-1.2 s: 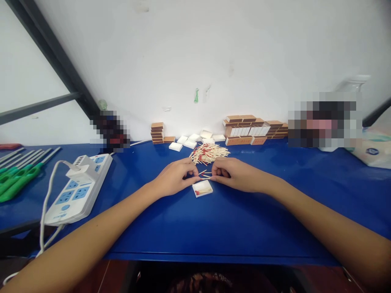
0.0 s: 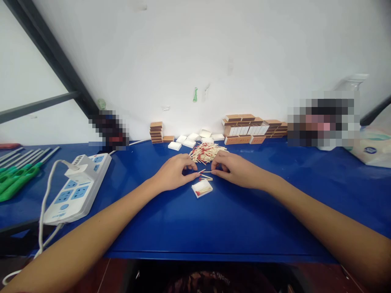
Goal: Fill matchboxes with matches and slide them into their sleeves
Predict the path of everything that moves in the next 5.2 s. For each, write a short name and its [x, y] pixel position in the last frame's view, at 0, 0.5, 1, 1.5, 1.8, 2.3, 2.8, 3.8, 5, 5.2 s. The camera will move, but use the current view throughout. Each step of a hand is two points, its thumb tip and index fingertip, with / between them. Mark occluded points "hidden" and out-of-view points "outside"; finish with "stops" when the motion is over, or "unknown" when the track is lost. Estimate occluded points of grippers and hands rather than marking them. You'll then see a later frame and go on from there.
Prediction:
left hand: [198, 174]/[197, 171] [195, 171]/[195, 173] [202, 171]/[198, 176] [200, 177]/[198, 177] [202, 177]/[200, 177] [195, 176]/[194, 176] [202, 202]/[195, 183] [202, 191]/[197, 182] stops
right hand: [214, 171]/[215, 172] [208, 181]/[208, 179] [206, 177]/[207, 174] [207, 177]/[209, 177] [207, 176]/[210, 179] [210, 178]/[216, 180] [214, 174]/[218, 177] [211, 177]/[211, 179] [213, 178]/[214, 182] [213, 176]/[215, 181]

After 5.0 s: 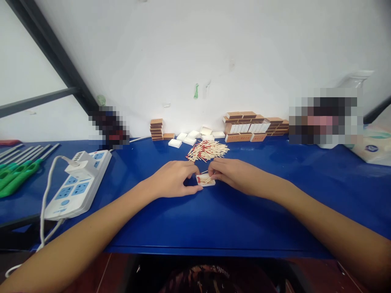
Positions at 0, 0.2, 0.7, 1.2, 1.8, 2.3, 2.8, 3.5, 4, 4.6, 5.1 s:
few red-tipped matches: hidden hidden hidden hidden hidden hidden hidden hidden hidden [217, 154] [210, 165]
red-tipped match: hidden hidden hidden hidden [206, 171] [205, 172] [205, 169] [221, 149] hidden hidden hidden
right hand: [213, 175]/[214, 180] [214, 174]/[215, 178] [208, 169]/[210, 173] [209, 176]/[210, 179] [211, 180]/[216, 184] [209, 170]/[210, 172] [211, 167]/[214, 170] [226, 150]/[227, 152] [215, 156]/[216, 154] [220, 154]/[221, 155] [214, 166]/[218, 168]

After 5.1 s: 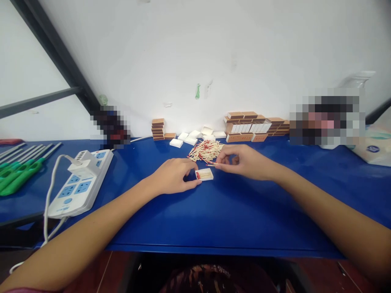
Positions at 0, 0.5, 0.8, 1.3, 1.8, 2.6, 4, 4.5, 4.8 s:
white matchbox tray: [204, 174] [206, 176] [206, 177] [205, 177] [205, 177] [206, 178] [213, 190] stops
few red-tipped matches: [212, 164] [209, 177] [210, 177] [207, 176] [206, 176] hidden hidden hidden hidden
left hand: [200, 181]/[197, 176] [202, 184]/[197, 178] [202, 184]/[198, 178] [202, 184]/[197, 178] [202, 184]/[196, 178] [202, 184]/[195, 179] [209, 197]/[205, 188] stops
right hand: [216, 165]/[219, 168] [214, 178]/[215, 174] [218, 177]/[217, 176] [211, 174]/[211, 176] [213, 178]/[213, 180] [205, 173]/[210, 177] [207, 162]/[213, 162] [211, 159]/[212, 160] [210, 160]/[212, 161]

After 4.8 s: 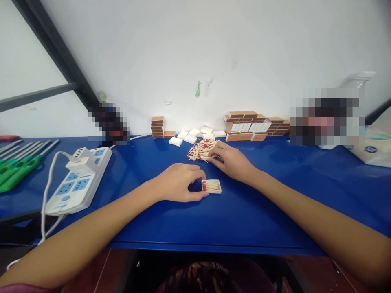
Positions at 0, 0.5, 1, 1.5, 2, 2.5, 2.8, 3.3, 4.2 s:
white matchbox tray: [211, 186] [206, 179] [202, 173] stops
red-tipped match: hidden [212, 160] [206, 166] [204, 173] hidden hidden hidden hidden hidden
left hand: [207, 193]/[203, 185] [201, 186]/[199, 178] [199, 179]/[192, 175] stops
right hand: [210, 158]/[211, 160] [216, 160]/[218, 161] [212, 166]/[214, 168] [209, 172]/[209, 174] [210, 169]/[211, 172] [209, 169]/[210, 172] [211, 167]/[214, 172] [211, 168]/[212, 171] [205, 172]/[208, 174]

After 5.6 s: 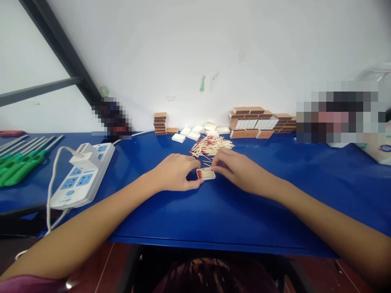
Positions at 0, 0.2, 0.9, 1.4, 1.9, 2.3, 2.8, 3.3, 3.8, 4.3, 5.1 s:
red-tipped match: hidden hidden [211, 155] [204, 163] hidden hidden hidden hidden hidden hidden hidden
red-tipped match: hidden hidden hidden hidden hidden hidden [213, 159] [205, 168] [207, 172] hidden hidden
right hand: [213, 167]/[216, 170] [210, 170]/[212, 173] [216, 155]/[217, 157] [206, 161]/[209, 162] [211, 162]/[212, 163] [211, 164]/[214, 166] [217, 158]/[220, 160] [210, 166]/[212, 168] [213, 169]/[217, 171] [213, 166]/[217, 170] [212, 168]/[222, 175]

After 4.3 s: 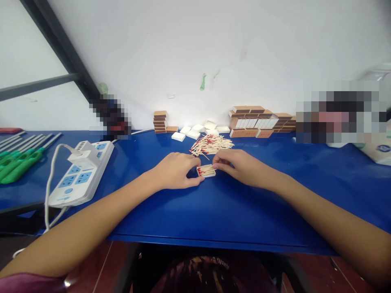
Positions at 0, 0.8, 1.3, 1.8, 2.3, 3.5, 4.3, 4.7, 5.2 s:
brown matchbox sleeve: [282, 114] [282, 114] [282, 114] [282, 114] [282, 114] [282, 114] [282, 114] [284, 112] [294, 79]
red-tipped match: [206, 156] [206, 156] [206, 157] [209, 157] [207, 164] hidden hidden hidden hidden
left hand: [202, 178]/[195, 173] [202, 178]/[195, 173] [203, 178]/[197, 173] [203, 178]/[197, 173] [202, 176]/[197, 171] [200, 174]/[195, 168] [202, 174]/[197, 168] [204, 174]/[198, 167] [206, 175]/[199, 161]
right hand: [213, 165]/[217, 169] [212, 167]/[222, 174] [209, 158]/[221, 166] [213, 157]/[220, 162] [212, 160]/[219, 165] [195, 126]/[199, 127] [233, 103]/[230, 107] [286, 106]/[298, 116] [298, 76]/[299, 93]

